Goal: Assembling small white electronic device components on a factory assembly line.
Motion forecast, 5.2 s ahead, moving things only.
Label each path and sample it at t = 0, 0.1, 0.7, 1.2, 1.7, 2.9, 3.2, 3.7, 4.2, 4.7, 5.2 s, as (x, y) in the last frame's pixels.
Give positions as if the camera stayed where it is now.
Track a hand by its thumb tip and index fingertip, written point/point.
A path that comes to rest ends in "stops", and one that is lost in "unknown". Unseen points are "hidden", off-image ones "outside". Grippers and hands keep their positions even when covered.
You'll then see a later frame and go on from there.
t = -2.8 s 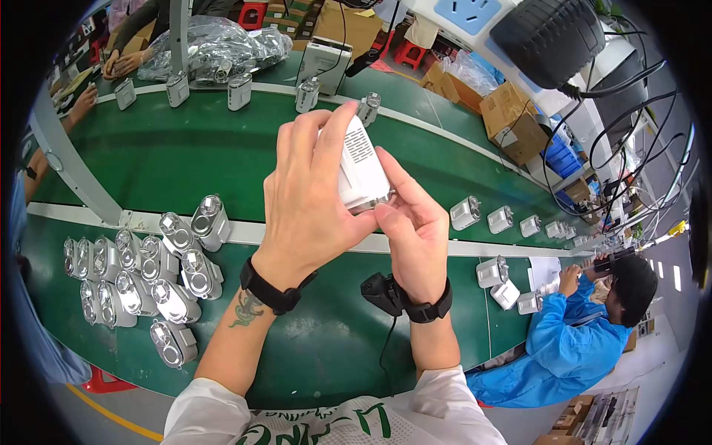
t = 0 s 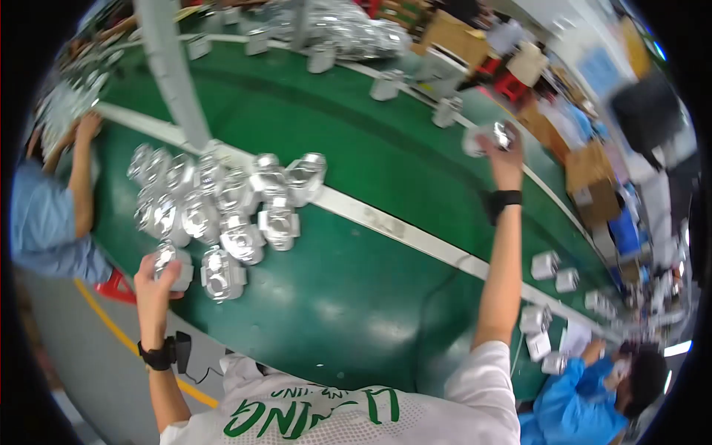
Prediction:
white device with chrome top: (171, 268) (182, 252) stops
white device with chrome top: (491, 139) (493, 159) (498, 277) (592, 239) (598, 233) (595, 233) (583, 229) (542, 256) (549, 254) stops
white device with chrome top: (447, 111) (447, 111) (447, 111) (447, 111) (447, 111) (447, 111) (447, 111) (447, 111) (508, 144) (494, 166) (499, 166)
left hand: (181, 258)/(176, 245) (180, 245)/(177, 235) (462, 223)/(436, 181) (531, 226)/(506, 146) (519, 233)/(531, 151) (507, 232)/(536, 171) (510, 227)/(525, 162) (488, 205)/(477, 201) (469, 170)/(468, 167) (489, 151)/(470, 152) (492, 186)/(482, 132)
right hand: (495, 143)/(517, 129) (476, 162)/(507, 132) (438, 248)/(494, 242) (479, 253)/(522, 243) (507, 251)/(538, 199) (504, 249)/(530, 202) (505, 240)/(534, 197) (512, 247)/(534, 227) (490, 137)/(521, 129) (464, 178)/(494, 164) (505, 193)/(510, 174)

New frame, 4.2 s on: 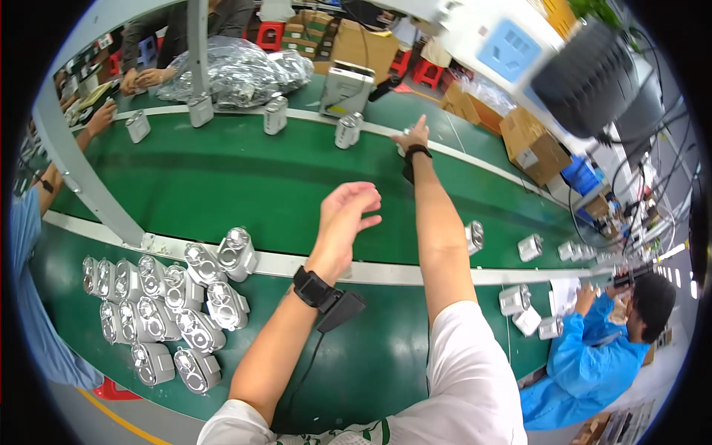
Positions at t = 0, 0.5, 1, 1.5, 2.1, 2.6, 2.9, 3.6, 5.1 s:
white device with chrome top: (405, 142) (387, 190) (401, 196) (420, 201) (433, 205) (430, 209) (425, 215) (450, 236) (450, 235)
left hand: (371, 188)/(371, 183) (384, 161)/(370, 165) (399, 194)/(369, 145) (404, 205)/(401, 145) (421, 205)/(403, 139) (419, 205)/(407, 147) (418, 208)/(406, 150) (395, 167)/(416, 175) (429, 215)/(433, 150)
right hand: (393, 134)/(422, 114) (370, 196)/(396, 170) (412, 199)/(412, 175) (409, 217)/(413, 173) (413, 222)/(420, 172) (414, 225)/(418, 175) (414, 226)/(417, 176) (399, 220)/(424, 169) (431, 238)/(449, 177)

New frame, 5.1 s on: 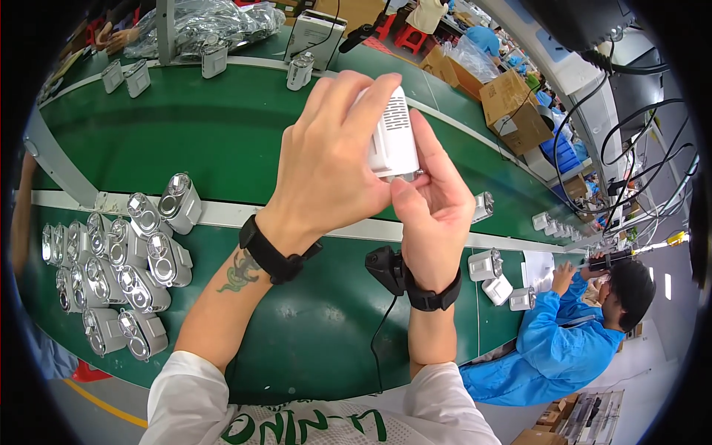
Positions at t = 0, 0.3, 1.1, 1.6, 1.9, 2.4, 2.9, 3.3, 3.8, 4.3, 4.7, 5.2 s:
white device with chrome top: (389, 133) (390, 133) (392, 174) (454, 189) stops
white device with chrome top: (356, 75) (356, 75) (356, 75) (356, 75) (380, 93) (268, 111) (292, 89) (335, 104) (333, 103) (345, 134) (401, 183) (405, 184)
white device with chrome top: (299, 71) (299, 71) (299, 71) (299, 71) (299, 71) (299, 71) (299, 71) (299, 71) (299, 71) (299, 71) (299, 71) (368, 85)
left hand: (391, 159)/(397, 81) (393, 166)/(412, 83) (383, 170)/(372, 181) (351, 167)/(352, 167) (350, 163)/(357, 165) (350, 113)/(341, 120) (377, 135)/(335, 71) (384, 144)/(354, 65) (375, 146)/(364, 73) (383, 139)/(343, 110) (357, 126)/(330, 116) (343, 117)/(331, 111)
right hand: (391, 183)/(416, 116) (394, 191)/(427, 121) (377, 190)/(401, 151) (393, 108)/(429, 86) (391, 95)/(415, 89) (336, 149)/(355, 129) (386, 136)/(392, 106) (374, 164)/(385, 112) (374, 166)/(389, 114) (354, 165)/(383, 111) (400, 193)/(418, 154) (369, 85)/(390, 70)

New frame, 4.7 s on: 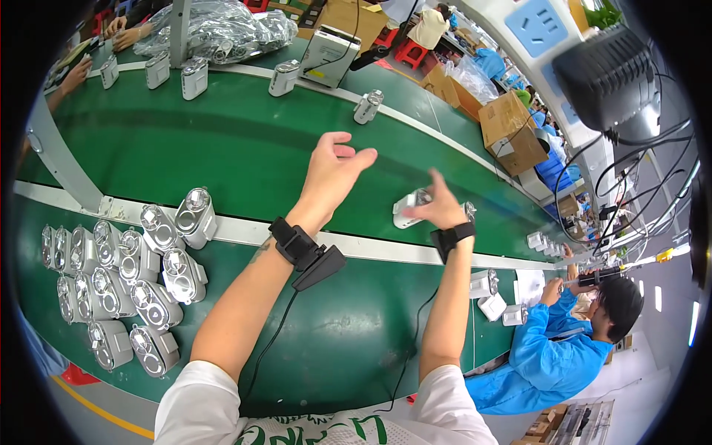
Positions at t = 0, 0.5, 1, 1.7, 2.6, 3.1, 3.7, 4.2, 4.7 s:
white device with chrome top: (412, 208) (425, 216) (455, 233) stops
white device with chrome top: (368, 107) (386, 110) (330, 138) (363, 143) (362, 152) (376, 154) (361, 160) (359, 174) (383, 201)
left hand: (377, 153)/(347, 139) (362, 142)/(349, 133) (346, 128)/(329, 127) (367, 155)/(343, 93) (362, 161)/(356, 105) (375, 161)/(365, 98) (369, 164)/(360, 105) (359, 141)/(351, 142) (339, 153)/(336, 159)
right hand: (407, 215)/(424, 176) (378, 104)/(398, 90) (326, 152)/(349, 134) (365, 160)/(363, 125) (369, 167)/(366, 131) (374, 173)/(378, 131) (376, 174)/(373, 133) (337, 183)/(373, 135) (382, 206)/(399, 170)

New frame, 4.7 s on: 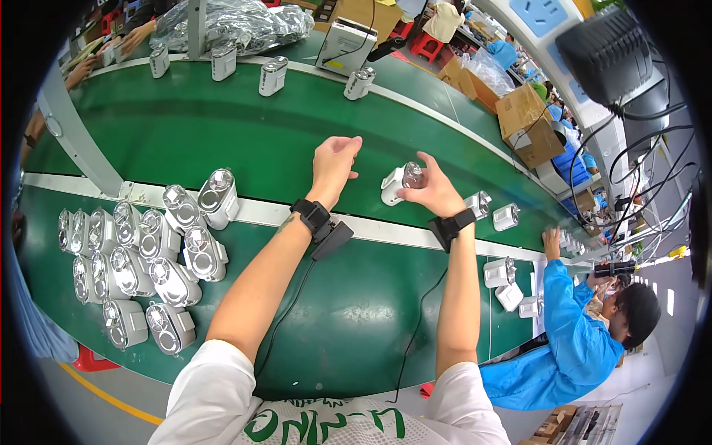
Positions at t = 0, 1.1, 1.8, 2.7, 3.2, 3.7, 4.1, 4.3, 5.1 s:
white device with chrome top: (403, 184) (448, 189) stops
white device with chrome top: (358, 83) (344, 98) (363, 99) (389, 110) (373, 145) (412, 172) stops
white device with chrome top: (273, 76) (273, 76) (273, 76) (273, 76) (273, 76) (273, 76) (273, 76) (337, 77) (283, 92)
left hand: (359, 138)/(356, 144) (311, 81)/(318, 86) (398, 101)/(356, 74) (412, 132)/(388, 61) (393, 130)/(378, 135) (343, 119)/(326, 111) (324, 109)/(303, 104) (316, 107)/(295, 102) (347, 83)/(349, 87)
right hand: (401, 191)/(417, 157) (332, 113)/(365, 79) (386, 147)/(404, 121) (396, 151)/(413, 107) (369, 154)/(398, 100) (360, 144)/(392, 99) (318, 85)/(360, 69) (319, 90)/(354, 71) (335, 129)/(357, 106)

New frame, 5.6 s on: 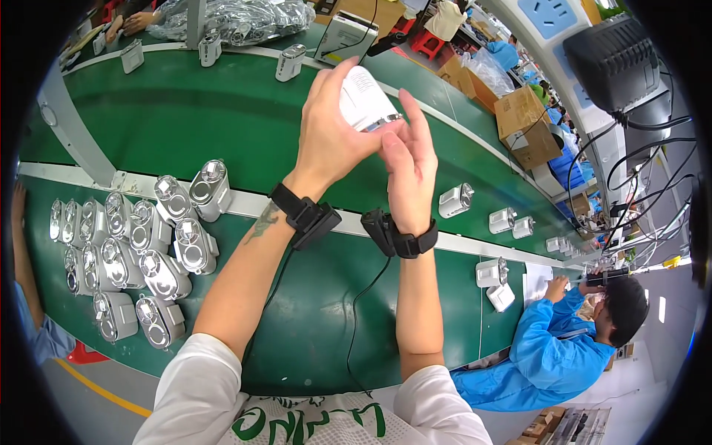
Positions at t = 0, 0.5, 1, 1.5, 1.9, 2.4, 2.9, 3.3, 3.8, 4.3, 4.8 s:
white device with chrome top: (367, 101) (357, 106) (362, 99) (368, 90) (370, 91) (383, 92) (382, 173) (371, 187) stops
white device with chrome top: (290, 62) (290, 62) (290, 62) (290, 62) (290, 62) (290, 62) (290, 62) (290, 62) (290, 59) (256, 92) (346, 93)
left hand: (394, 123)/(356, 58) (406, 127)/(382, 55) (401, 132)/(397, 64) (402, 132)/(399, 65) unknown
right hand: (388, 133)/(403, 100) (388, 142)/(408, 95) (395, 150)/(413, 104) (400, 150)/(416, 105) (399, 149)/(416, 104) (401, 149)/(421, 105) (369, 186)/(390, 147) (319, 85)/(367, 53) (319, 80)/(337, 54) (346, 132)/(374, 106) (383, 136)/(412, 87)

